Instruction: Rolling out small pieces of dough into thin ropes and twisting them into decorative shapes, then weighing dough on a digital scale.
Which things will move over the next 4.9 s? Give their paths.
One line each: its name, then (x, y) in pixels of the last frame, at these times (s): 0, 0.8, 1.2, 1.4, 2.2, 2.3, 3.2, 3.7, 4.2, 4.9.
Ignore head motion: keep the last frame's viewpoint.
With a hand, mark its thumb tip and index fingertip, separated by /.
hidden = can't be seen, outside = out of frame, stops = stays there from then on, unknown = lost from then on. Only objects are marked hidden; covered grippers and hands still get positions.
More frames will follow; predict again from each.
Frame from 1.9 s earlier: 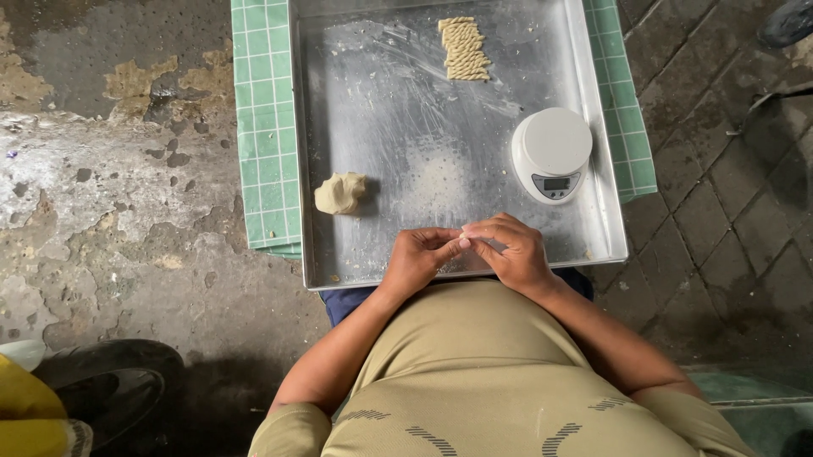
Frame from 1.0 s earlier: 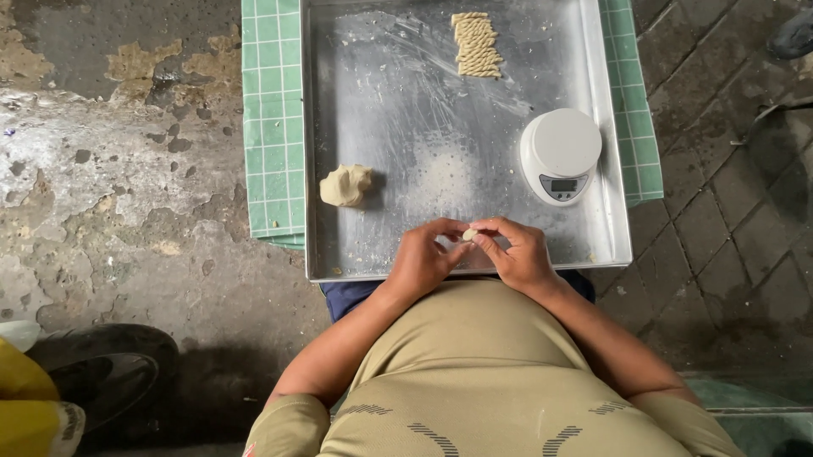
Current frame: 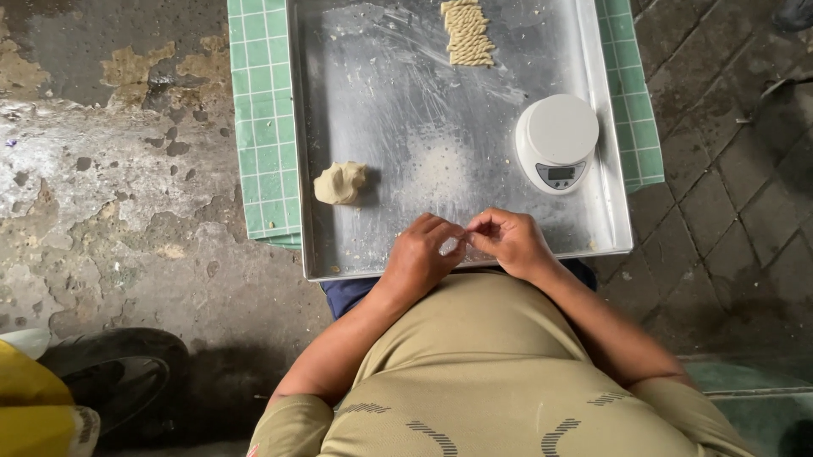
small dough piece: (466, 232) (597, 147) (564, 143) (566, 142) (566, 142) (566, 142) (482, 220) (477, 235) (494, 222) (571, 143)
left hand: (457, 239)/(462, 235) (342, 185)/(336, 174) (335, 181)/(333, 166) (339, 182)/(342, 166) (368, 188)/(348, 165) (369, 190)/(348, 164) (474, 236)/(481, 222) (470, 239)/(473, 237) (425, 215)/(428, 211) (342, 189)/(329, 175)
right hand: (467, 235)/(468, 228) (597, 149)/(603, 143) (567, 140)/(570, 135) (600, 135)/(599, 130) (615, 167)/(619, 148) (616, 167)/(620, 149) (489, 225)/(483, 219) (476, 235)/(471, 238) (497, 222)/(493, 220) (580, 148)/(580, 138)

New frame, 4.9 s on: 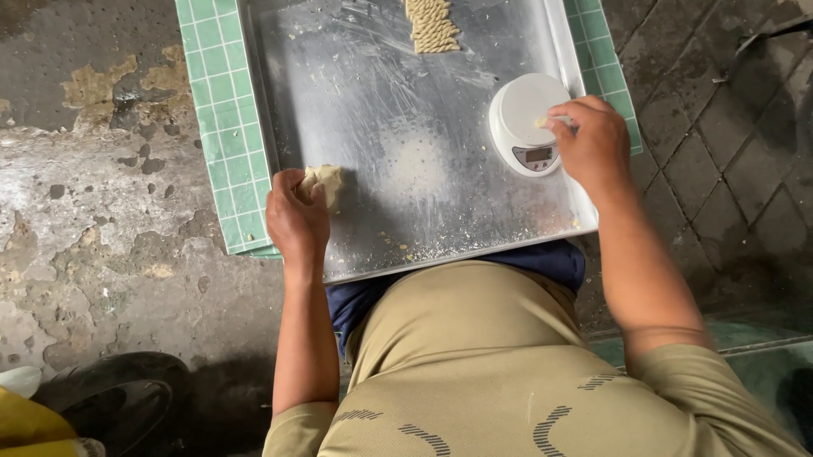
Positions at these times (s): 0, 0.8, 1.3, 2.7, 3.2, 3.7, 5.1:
left hand: (317, 192)/(301, 179) (315, 196)/(315, 192) (312, 191)/(316, 186) (442, 239)/(430, 223) (440, 242)/(430, 222) (418, 228)/(419, 217) (312, 191)/(314, 186)
right hand: (553, 125)/(552, 115) (595, 135)/(593, 120) (594, 135)/(594, 118) (437, 240)/(435, 229) (440, 236)/(445, 238) (453, 228)/(457, 231) (511, 130)/(508, 127)

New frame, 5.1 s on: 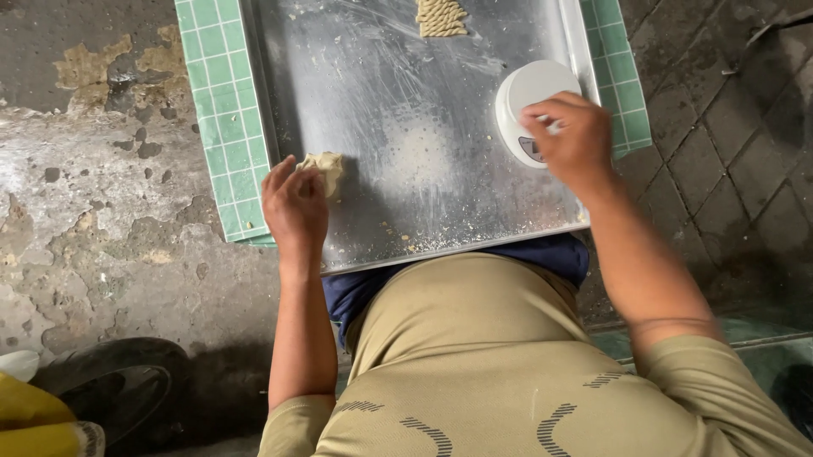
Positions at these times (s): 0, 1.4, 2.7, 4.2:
small dough piece: (545, 121) hidden (635, 81) (617, 43)
left hand: (315, 179)/(316, 173) (304, 174)/(301, 170) (239, 122)/(242, 114) (245, 123)/(256, 119)
right hand: (521, 120)/(518, 116) (517, 122)/(515, 99) (653, 80)/(633, 85) (629, 67)/(619, 58)

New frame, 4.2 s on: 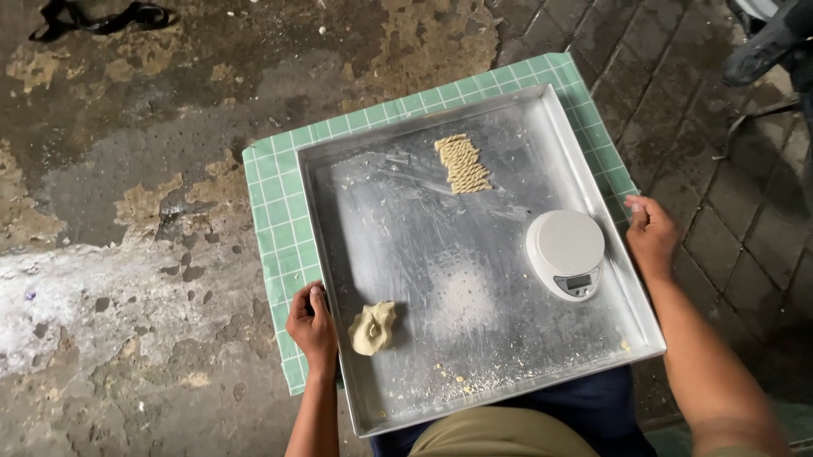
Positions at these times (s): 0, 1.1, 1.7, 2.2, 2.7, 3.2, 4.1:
small dough piece: (630, 203) (632, 201) (627, 200) (666, 222) hidden hidden hidden
left hand: (312, 290)/(320, 284) (309, 291)/(316, 284) (308, 289)/(315, 282) (309, 290)/(315, 283) (316, 233)/(305, 235) stops
right hand: (640, 206)/(629, 198) (639, 207)/(634, 191) (623, 200)/(627, 197) (666, 222)/(662, 206) (476, 294)/(469, 292) (406, 296)/(411, 246) (481, 307)/(474, 305)

